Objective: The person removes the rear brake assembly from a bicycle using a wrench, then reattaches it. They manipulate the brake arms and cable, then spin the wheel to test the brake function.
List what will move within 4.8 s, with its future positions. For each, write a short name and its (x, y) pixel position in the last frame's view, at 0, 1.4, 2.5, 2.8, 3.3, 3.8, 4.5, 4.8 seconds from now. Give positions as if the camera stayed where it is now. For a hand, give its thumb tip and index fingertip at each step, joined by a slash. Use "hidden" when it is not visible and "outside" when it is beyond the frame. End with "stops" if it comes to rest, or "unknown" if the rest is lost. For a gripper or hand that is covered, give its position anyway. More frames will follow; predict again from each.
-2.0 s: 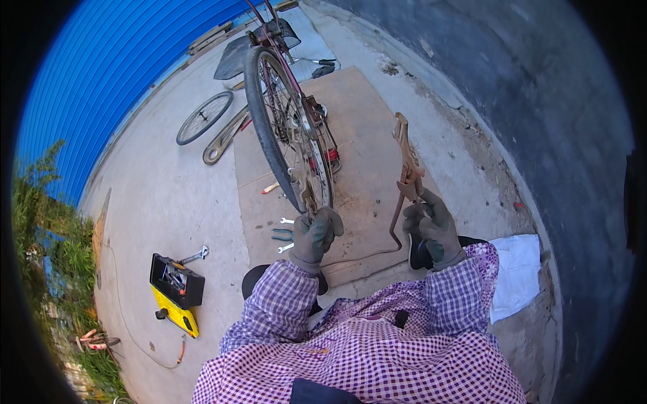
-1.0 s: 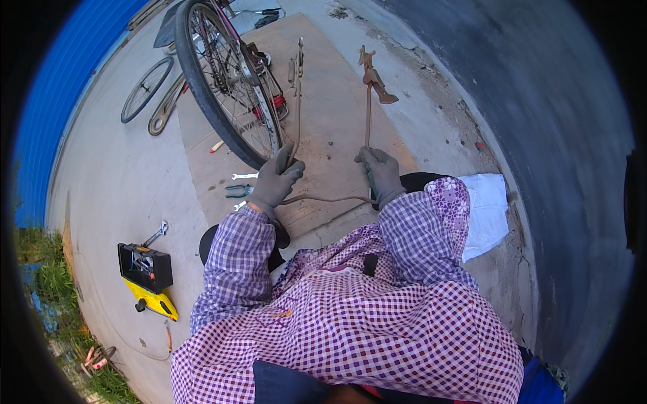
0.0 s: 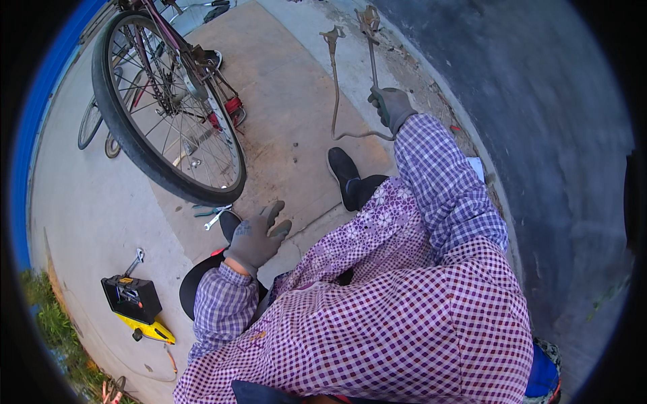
rusty U-shaped metal kickstand: (375, 85) (445, 85) (416, 121) stops
bicycle rear wheel with drum brake: (170, 101) (170, 101) (170, 101) (105, 119) (136, 130) (135, 126) (139, 121) (140, 130)
left hand: (288, 224)/(280, 204) (375, 257)/(369, 231) (171, 372)/(161, 367) (135, 361)/(116, 329) (202, 400)/(180, 376) (194, 393)/(177, 372) (181, 388)/(164, 362) (184, 387)/(166, 362)
right hand: (371, 88)/(371, 101) (469, 89)/(462, 95) (155, 275)/(160, 228) (176, 361)/(152, 310) (202, 375)/(190, 358) (199, 369)/(188, 354) (200, 346)/(191, 332) (201, 350)/(192, 339)

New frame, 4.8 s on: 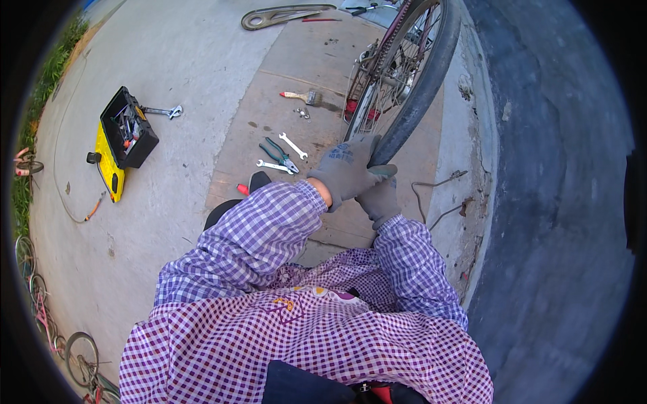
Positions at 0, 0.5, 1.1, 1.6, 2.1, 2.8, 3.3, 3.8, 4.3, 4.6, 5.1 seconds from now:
bicycle rear wheel with drum brake: (396, 73) (405, 76) (400, 80) (397, 71) (391, 73) (410, 99) (404, 97) (404, 94) (402, 94) (403, 86) (401, 81)
left hand: (392, 170)/(375, 146) (404, 164)/(389, 140) (425, 164)/(415, 146) (437, 166)/(430, 147) (440, 160)/(425, 145) (465, 199)/(454, 185) (453, 207)/(450, 186) (460, 207)/(456, 185) (462, 209)/(455, 186) (469, 209)/(462, 187) (473, 207)/(465, 184)
right hand: (349, 183)/(355, 168) (360, 174)/(367, 167) (390, 174)/(392, 165) (407, 169)/(413, 151) (427, 154)/(420, 144) (451, 134)/(456, 128) (452, 133)/(454, 133) (452, 134)/(456, 134) (451, 134)/(452, 132) (455, 134)/(457, 129) (456, 132)/(457, 125)

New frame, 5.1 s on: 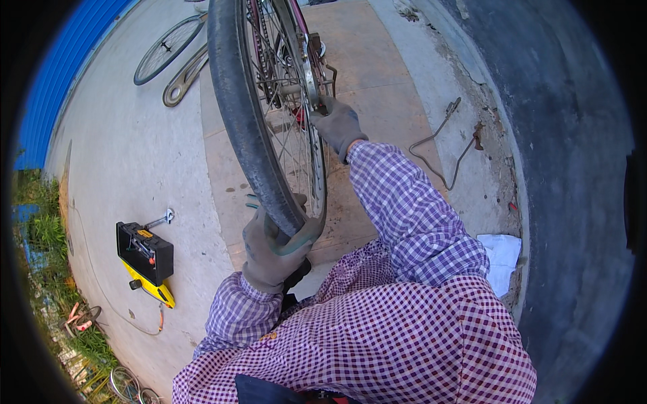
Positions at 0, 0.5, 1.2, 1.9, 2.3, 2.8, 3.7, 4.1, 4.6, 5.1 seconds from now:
bicycle rear wheel with drum brake: (276, 94) (272, 99) (266, 100) (265, 97) (266, 96) (261, 101) (258, 101) stops
left hand: (316, 226)/(300, 202) (315, 233)/(299, 211) (313, 237)/(296, 214) (312, 236)/(299, 220) (316, 241)/(301, 220) (311, 242)/(300, 228) (313, 245)/(299, 223) (310, 245)/(299, 229) (312, 245)/(295, 219) (304, 254)/(280, 202)
right hand: (311, 116)/(314, 102) (317, 116)/(316, 102) (313, 116)/(313, 105) (300, 116)/(308, 105) (302, 110)/(311, 103) (298, 112)/(308, 104) stops

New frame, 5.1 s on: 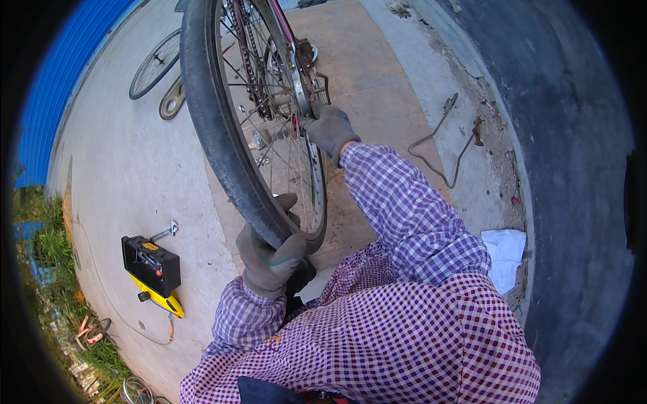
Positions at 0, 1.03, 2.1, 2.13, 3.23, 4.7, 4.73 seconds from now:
bicycle rear wheel with drum brake: (265, 105) (257, 110) (251, 129) (252, 130) (258, 144) (258, 138) (258, 136)
left hand: (306, 243)/(285, 199) (302, 238)/(286, 211) (296, 252)/(285, 231) (297, 252)/(286, 231) (295, 253)/(286, 232) (305, 264)/(295, 242) (306, 264)/(295, 241)
right hand: (300, 120)/(309, 110) (297, 123)/(309, 113) (311, 99)/(310, 112) (311, 97)/(310, 111) (306, 106)/(307, 111) (300, 131)/(317, 123) (300, 131)/(317, 122)

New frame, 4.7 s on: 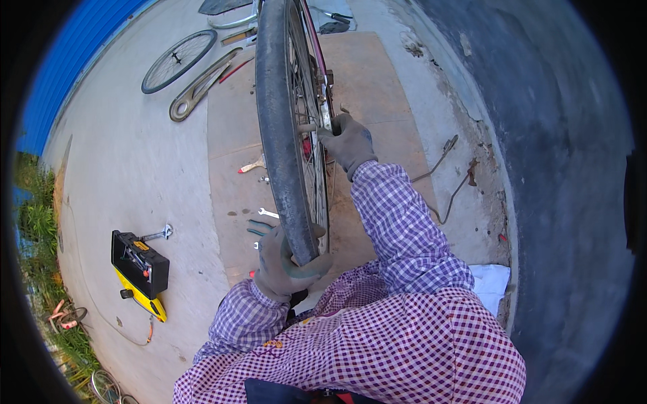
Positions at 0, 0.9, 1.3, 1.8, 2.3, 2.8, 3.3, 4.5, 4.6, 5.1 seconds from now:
bicycle rear wheel with drum brake: (296, 128) (286, 75) (306, 64) (322, 61) (331, 56) (331, 55) (333, 53) (324, 68) (306, 73) (285, 91)
left hand: (326, 256)/(315, 234) (301, 171)/(289, 162) (324, 126)/(295, 134) (351, 114)/(311, 126) (359, 97)/(324, 117) (348, 89)/(315, 108) (348, 85)/(318, 104) (321, 134)/(298, 136) (303, 147)/(284, 142) (298, 180)/(282, 163)
right hand: (320, 133)/(335, 129) (299, 91)/(311, 89) (315, 75)/(325, 75) (333, 72)/(346, 75) (333, 70)/(345, 73) (331, 74)/(342, 71) (335, 70)/(342, 68) (325, 102)/(333, 92) (319, 107)/(328, 95) (304, 122)/(313, 106)

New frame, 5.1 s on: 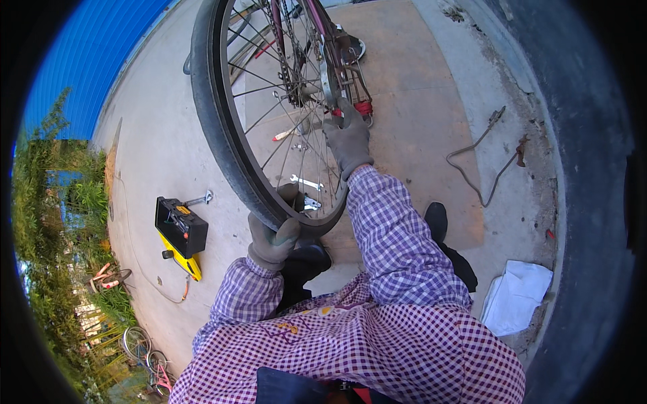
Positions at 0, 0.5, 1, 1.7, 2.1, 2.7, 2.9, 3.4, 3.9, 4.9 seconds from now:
bicycle rear wheel with drum brake: (290, 99) (222, 148) (212, 268) stops
left hand: (291, 229)/(288, 190) (243, 264)/(240, 230) (176, 246)/(187, 239) (176, 239)/(187, 238) (210, 239)/(217, 236) (235, 242)/(239, 242) (240, 243)/(244, 242) (233, 241)/(229, 247) (227, 258)/(227, 251) (243, 264)/(245, 256)
right hand: (330, 122)/(343, 100) (284, 154)/(295, 130) (271, 223)/(284, 204) (288, 241)/(301, 224) (281, 234)/(293, 215) (297, 216)/(309, 199) (302, 209)/(314, 193) (268, 232)/(287, 221) (231, 285)/(246, 287) (252, 315)/(264, 304)

